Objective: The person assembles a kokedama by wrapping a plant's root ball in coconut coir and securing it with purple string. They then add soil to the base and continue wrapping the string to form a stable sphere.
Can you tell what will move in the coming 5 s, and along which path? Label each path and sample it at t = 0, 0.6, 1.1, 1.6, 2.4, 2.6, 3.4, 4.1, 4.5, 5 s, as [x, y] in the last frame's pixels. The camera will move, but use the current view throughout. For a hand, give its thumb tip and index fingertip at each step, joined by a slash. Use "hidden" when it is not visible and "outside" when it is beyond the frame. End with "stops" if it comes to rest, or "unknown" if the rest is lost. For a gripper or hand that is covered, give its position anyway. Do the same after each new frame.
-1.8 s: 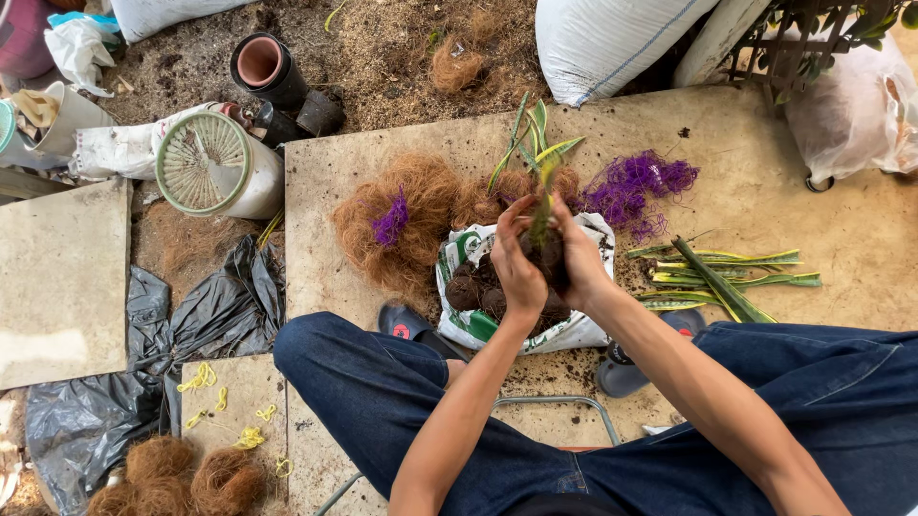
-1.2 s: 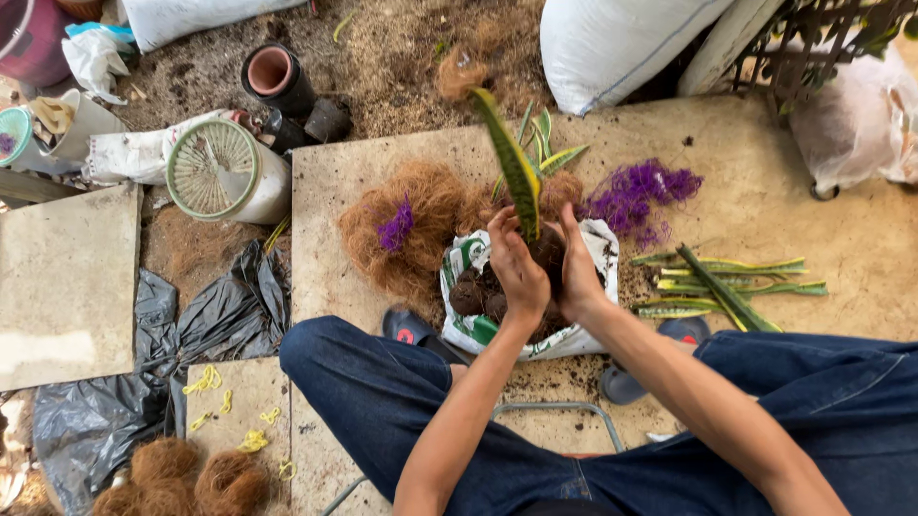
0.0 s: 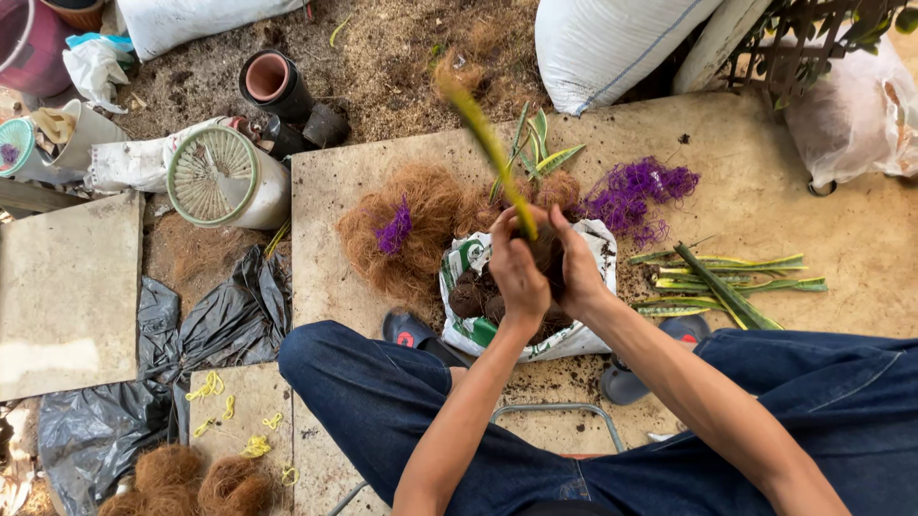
left hand: [517, 240]/[518, 207] [509, 243]/[514, 202] [495, 244]/[537, 227] [493, 234]/[520, 204] [515, 240]/[520, 200] [515, 252]/[518, 210] [501, 244]/[524, 203] [521, 253]/[549, 228] [540, 255]/[531, 207] [515, 259]/[518, 218]
right hand: [560, 210]/[523, 220] [562, 223]/[525, 228] [525, 230]/[510, 230] [531, 223]/[516, 239] [546, 227]/[516, 233] [542, 228]/[526, 218] [565, 221]/[529, 233] [570, 206]/[536, 235] [571, 210]/[538, 228] [554, 221]/[529, 237]

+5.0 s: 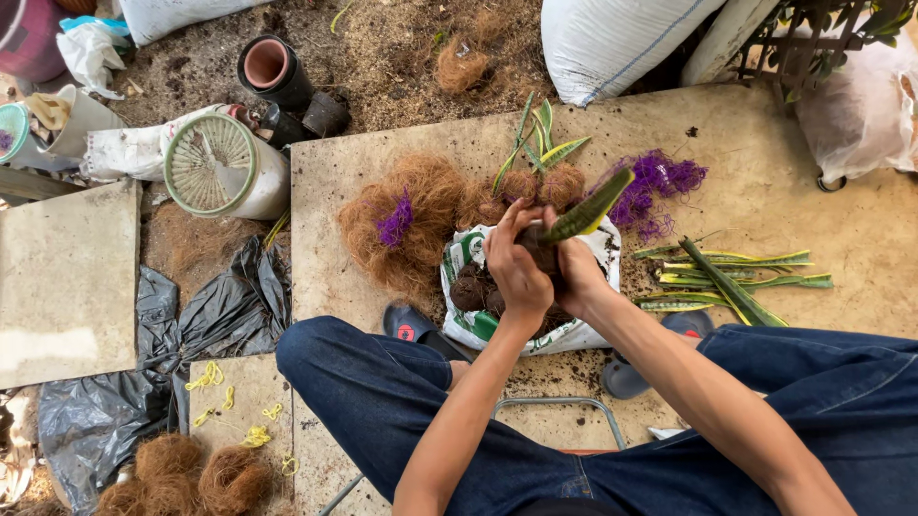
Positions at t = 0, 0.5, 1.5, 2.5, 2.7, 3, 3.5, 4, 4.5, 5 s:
snake plant with soil root ball: [541, 244] [554, 247] [524, 250] [523, 264] [525, 255] stops
clump of brown coconut coir: hidden hidden hidden hidden hidden [470, 213] [475, 223] [472, 227] [474, 230] [466, 236]
left hand: [518, 252]/[521, 210] [526, 235]/[551, 200] [514, 229]/[523, 235] [542, 271]/[537, 264] [503, 252]/[493, 245] [504, 234]/[473, 194] [493, 238]/[479, 234] [455, 237]/[460, 247] [456, 239]/[467, 238] [425, 253]/[437, 238]
right hand: [557, 213]/[531, 229] [560, 204]/[539, 220] [566, 218]/[542, 226] [544, 282]/[539, 287] [515, 304]/[523, 299] [500, 279]/[496, 283] [488, 235]/[497, 211] [492, 226]/[502, 225] [471, 218]/[514, 210] [466, 231]/[482, 224]

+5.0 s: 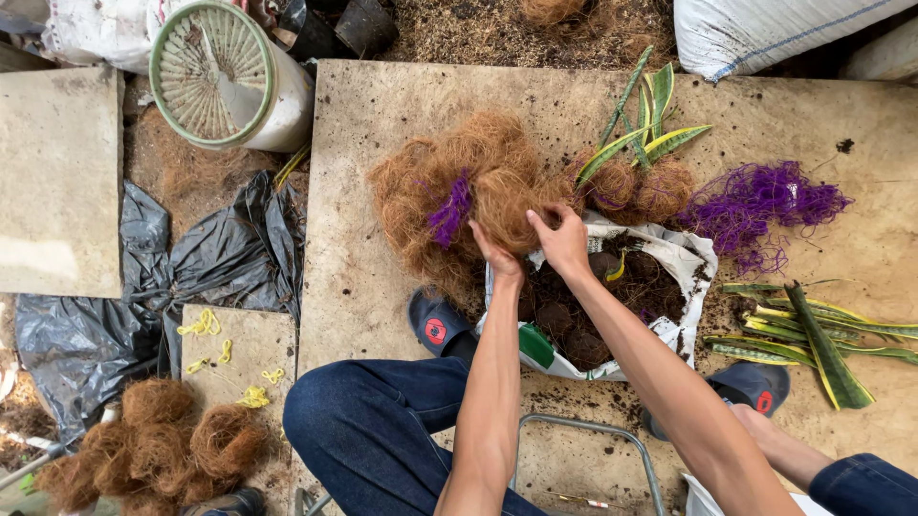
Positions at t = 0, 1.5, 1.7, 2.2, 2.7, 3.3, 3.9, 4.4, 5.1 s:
clump of brown coconut coir: [512, 201] [517, 140] [549, 133] [589, 110] [634, 210] [614, 211] [627, 220] [628, 239] [600, 248]
left hand: [463, 215]/[476, 196] [493, 146]/[500, 145] [513, 124]/[465, 121] [551, 80]/[541, 65] [606, 219]/[600, 196] [578, 186]/[565, 175] [585, 225]/[575, 200] [587, 232]/[553, 212] [572, 230]/[574, 207]
right hand: [518, 201]/[537, 192] [560, 161]/[551, 147] [593, 145]/[621, 125] [622, 177]/[609, 158] [735, 214]/[678, 213] [645, 234]/[634, 219] [683, 250]/[696, 207] [689, 228]/[690, 212] [655, 245]/[628, 237]

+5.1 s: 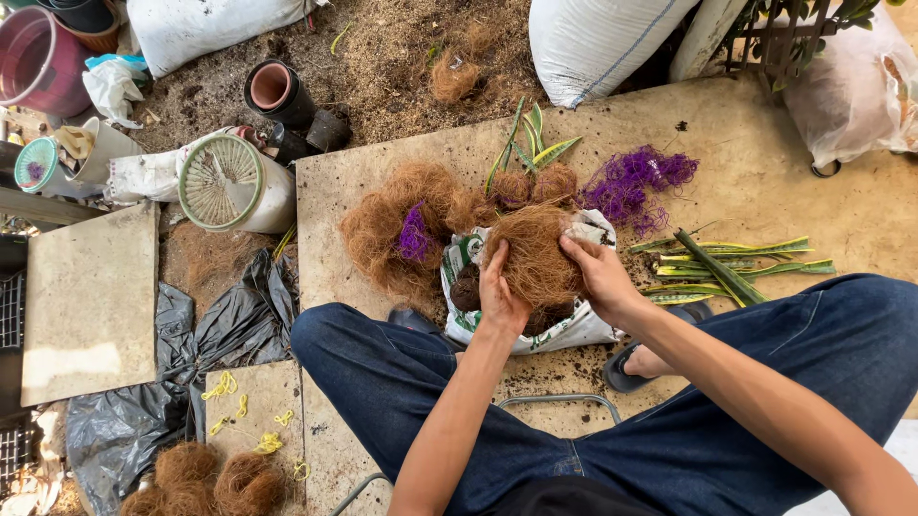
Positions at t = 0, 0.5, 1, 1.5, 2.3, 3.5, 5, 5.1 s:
snake plant with soil root ball: [511, 245] [511, 245] [511, 245] [511, 245] [511, 245] hidden [583, 228] [580, 226]
clump of brown coconut coir: [535, 255] [530, 264] [529, 263] [551, 262] [534, 289] [536, 304] [490, 238] [491, 239]
left hand: [503, 242]/[505, 227] [489, 240]/[504, 236] [504, 253]/[513, 250] [526, 251]/[540, 246] [505, 270]/[541, 259] [499, 300]/[534, 287] [450, 233]/[480, 208] [452, 237]/[482, 210]
right hand: [566, 237]/[550, 239] [559, 249]/[548, 247] [558, 257]/[554, 250] [581, 233]/[574, 233] [557, 272]/[577, 229] [530, 291]/[524, 265] [583, 245]/[591, 212] [585, 241]/[593, 212]

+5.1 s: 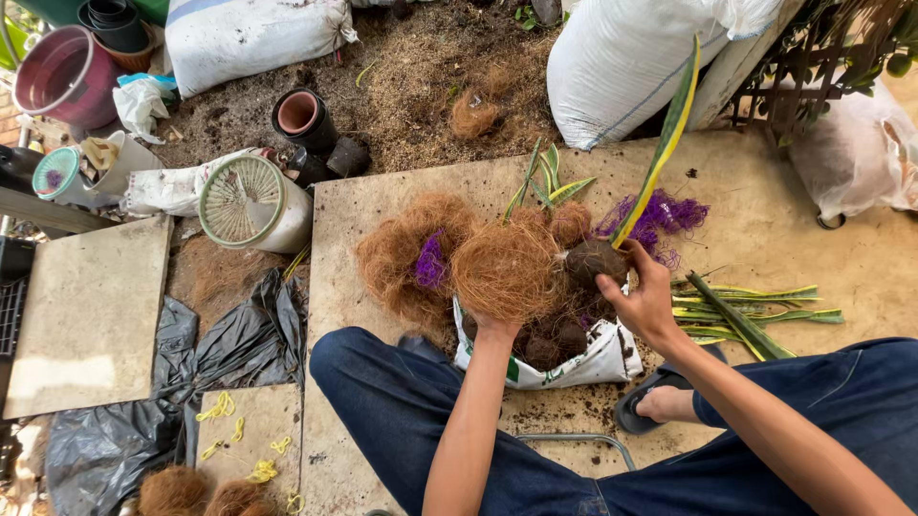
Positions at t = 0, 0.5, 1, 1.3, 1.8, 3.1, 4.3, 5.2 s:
snake plant with soil root ball: [598, 262] [587, 272] [556, 285] [534, 284] [531, 283] [564, 283] [563, 297] [573, 297]
clump of brown coconut coir: [503, 271] [527, 285] [536, 312] [529, 310] [537, 309] [566, 300] [571, 308] [582, 302]
left hand: [465, 267]/[495, 242] [476, 279]/[516, 247] [512, 282]/[556, 267] [488, 286]/[537, 264] [494, 288]/[537, 270] [539, 283]/[553, 262] [554, 294]/[555, 275] [575, 295]/[562, 263]
right hand: [600, 278]/[606, 249] [593, 278]/[586, 259] [550, 295]/[569, 259] [570, 296]/[572, 261] [565, 350]/[574, 260] [569, 294]/[569, 263] [596, 287]/[571, 272] [595, 280]/[577, 276]

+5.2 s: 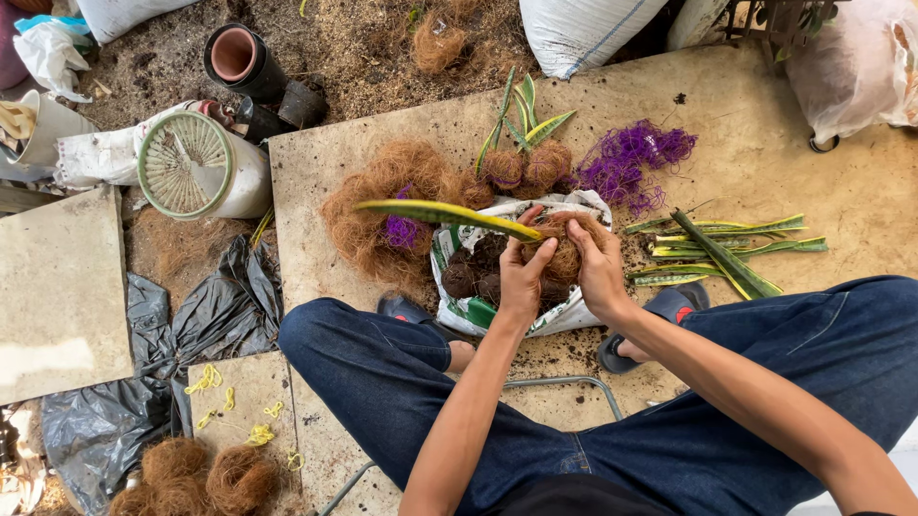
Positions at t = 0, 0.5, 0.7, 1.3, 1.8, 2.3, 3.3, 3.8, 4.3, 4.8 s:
left hand: [554, 242]/[541, 207] [553, 245]/[543, 228] [555, 243]/[537, 225] [544, 245]/[536, 215] [537, 246]/[532, 240] [535, 239]/[527, 228] [549, 243]/[541, 225] [542, 231]/[546, 224] [529, 235]/[537, 208] [533, 245]/[545, 210]
right hand: [575, 225]/[556, 222] [585, 216]/[568, 216] [562, 245]/[548, 224] [569, 236]/[551, 229] [547, 255]/[546, 236] [573, 218]/[552, 219] [576, 213]/[551, 213] [543, 246]/[566, 249] [553, 247]/[567, 199] [537, 283]/[556, 198]

